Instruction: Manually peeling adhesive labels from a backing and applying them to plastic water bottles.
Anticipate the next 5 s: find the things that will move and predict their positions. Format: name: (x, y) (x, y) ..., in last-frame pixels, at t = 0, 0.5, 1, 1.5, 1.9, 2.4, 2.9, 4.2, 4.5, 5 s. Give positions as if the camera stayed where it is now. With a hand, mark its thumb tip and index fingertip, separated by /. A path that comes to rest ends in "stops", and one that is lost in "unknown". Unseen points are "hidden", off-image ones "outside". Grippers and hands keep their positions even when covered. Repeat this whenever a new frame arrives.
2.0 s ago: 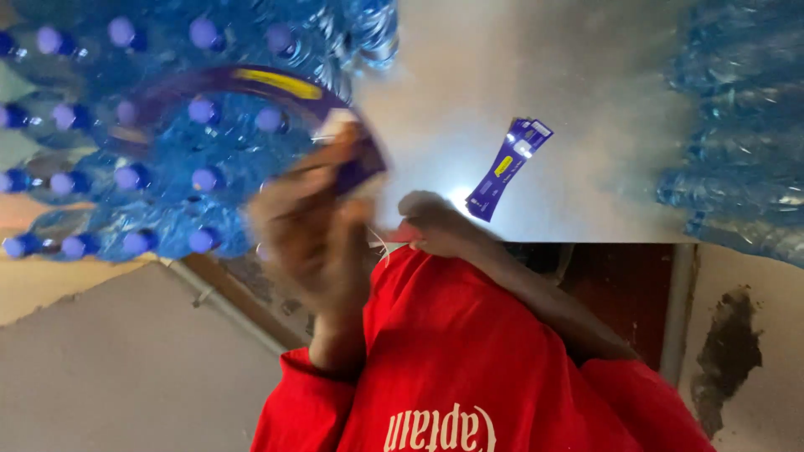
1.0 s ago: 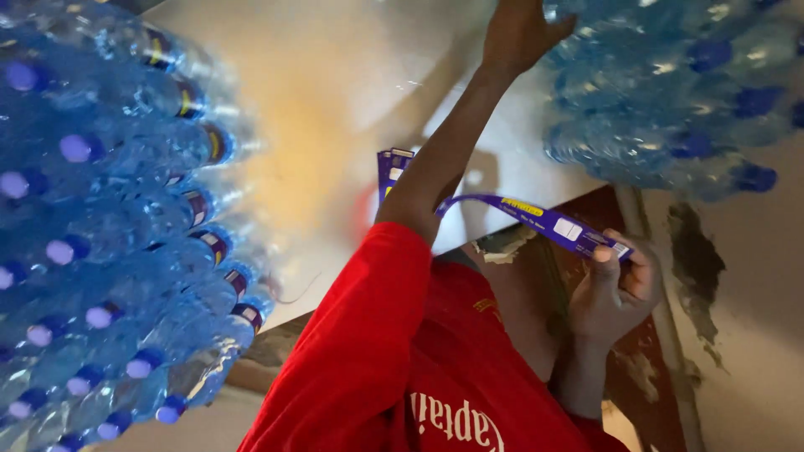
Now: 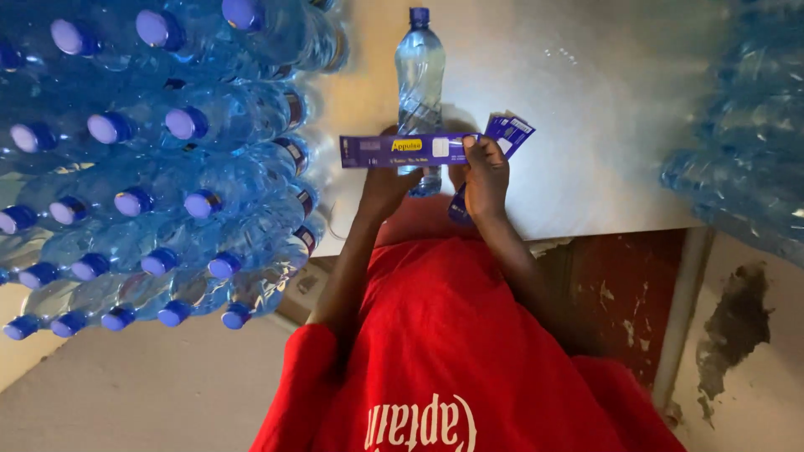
purple adhesive label: (408, 149) (407, 164) (407, 160) (410, 161) (413, 158) (412, 156) (415, 161) (420, 181) (429, 212) (409, 190)
clear water bottle with blue cap: (420, 98) (409, 93) (409, 93) (409, 93) (409, 93) (409, 93) (418, 116) (418, 105) (471, 127) (419, 119)
left hand: (430, 164)/(404, 123) (385, 151)/(384, 157) (381, 145)/(390, 145) (385, 146)/(390, 147) (389, 143)/(393, 149) (389, 143)/(397, 145) (391, 145)/(391, 140) (389, 167)/(393, 151) (405, 174)/(411, 169) (378, 158)/(383, 159)
right hand: (470, 139)/(467, 147) (460, 152)/(461, 170) (464, 143)/(466, 162) (470, 147)/(471, 162) (471, 143)/(475, 160) (466, 136)/(471, 155) (454, 144)/(450, 148) (475, 49)/(398, 69) (507, 95)/(435, 84) (450, 105)/(414, 77)

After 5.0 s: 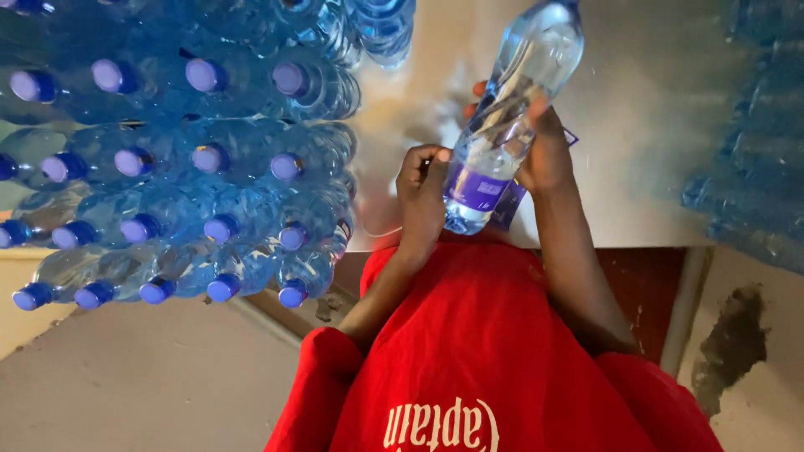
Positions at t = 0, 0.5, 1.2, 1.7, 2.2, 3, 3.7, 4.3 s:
clear water bottle with blue cap: (513, 116) (388, 104) (378, 90) stops
purple adhesive label: hidden (525, 175) (525, 175) (534, 182) (592, 224) (526, 287) (514, 247) (570, 262)
left hand: (443, 156)/(445, 158) (414, 158)/(415, 149) (387, 255)/(387, 251) (451, 232)/(441, 212) (572, 191)/(566, 165) (521, 217)/(515, 216) (444, 213)/(438, 225) (514, 276)/(496, 232)
right hand: (543, 105)/(494, 81) (375, 133)/(404, 71) (568, 139)/(588, 125) (584, 155)/(581, 150) (612, 195)/(602, 182) (531, 230)/(528, 233) (524, 233)/(525, 242) (563, 241)/(562, 245)

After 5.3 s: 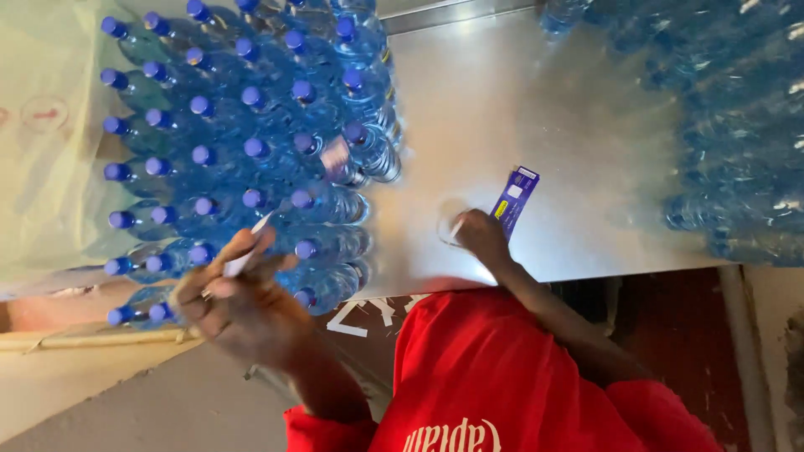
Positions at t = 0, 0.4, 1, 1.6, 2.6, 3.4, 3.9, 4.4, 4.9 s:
purple adhesive label: (251, 247) (501, 156) (707, 288) (608, 226) (449, 220) (457, 225) (458, 223) (456, 227) (450, 228)
clear water bottle with blue cap: hidden hidden hidden (486, 88) (464, 175) (464, 175) (464, 175) (463, 181) (448, 181)
left hand: (227, 281)/(224, 262) (531, 232)/(518, 202) (740, 238)/(741, 189) (502, 84)/(471, 78) (441, 212)/(434, 219) (450, 215)/(444, 224) (450, 213)/(444, 220) (444, 217)/(442, 222) (438, 228)/(440, 231)
right hand: (464, 228)/(455, 226) (525, 217)/(530, 199) (792, 334)/(792, 337) (634, 228)/(635, 221) (480, 211)/(486, 210) (496, 218)/(500, 219) (496, 214)/(501, 217) (483, 217)/(487, 219) (466, 188)/(458, 200)

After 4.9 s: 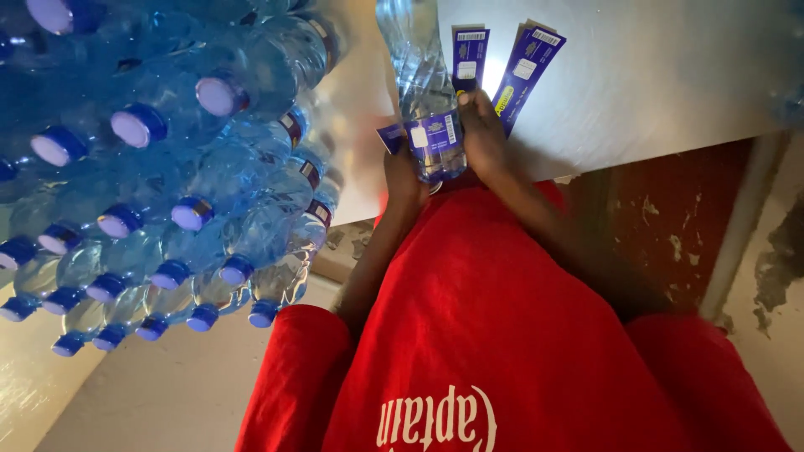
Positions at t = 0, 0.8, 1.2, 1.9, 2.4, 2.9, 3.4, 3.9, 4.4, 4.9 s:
purple adhesive label: (431, 133) (426, 137) (446, 180) (351, 156) hidden hidden hidden hidden hidden hidden
clear water bottle with blue cap: (421, 75) (416, 78) (446, 134) (339, 168) (286, 165) (283, 177) stops
purple adhesive label: (469, 65) (469, 65) (469, 65) (469, 65) (469, 65) (445, 102) (448, 179) (446, 230) (501, 161) (497, 179)
left hand: (413, 125)/(416, 125) (390, 129)/(382, 124) (397, 153)/(400, 140) (367, 168)/(356, 158) (403, 175)/(405, 177) (366, 235)/(357, 214) (442, 176)/(415, 130) (461, 238)/(438, 192) (379, 197)/(373, 196) (398, 279)/(366, 252)
right hand: (450, 83)/(439, 92) (414, 50)/(408, 37) (514, 34)/(405, 57) (371, 161)/(373, 80) (328, 148)/(315, 75) (468, 46)/(466, 49) (496, 171)/(480, 137) (452, 235)/(449, 207) (541, 183)/(547, 187) (501, 218)/(505, 215)

